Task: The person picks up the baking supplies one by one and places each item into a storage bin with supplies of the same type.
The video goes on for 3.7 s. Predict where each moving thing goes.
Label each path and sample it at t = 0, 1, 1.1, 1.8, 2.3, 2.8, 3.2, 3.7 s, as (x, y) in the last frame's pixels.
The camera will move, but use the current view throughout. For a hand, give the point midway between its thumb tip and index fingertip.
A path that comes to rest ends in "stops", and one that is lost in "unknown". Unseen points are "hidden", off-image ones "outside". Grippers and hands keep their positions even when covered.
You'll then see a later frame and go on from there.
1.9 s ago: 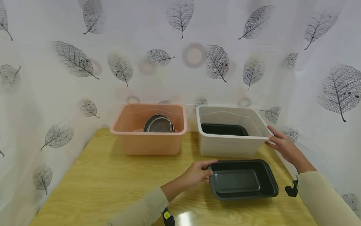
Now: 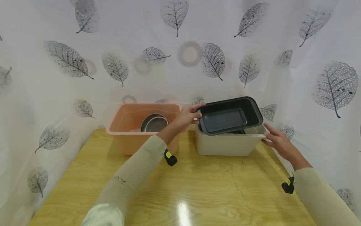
dark rectangular loaf pan: (230, 116) (227, 121) (227, 121) (226, 122) (224, 123) (222, 129) stops
left hand: (204, 109) (211, 110) (212, 111) (211, 110) (207, 109) (210, 109) (210, 108) (211, 117)

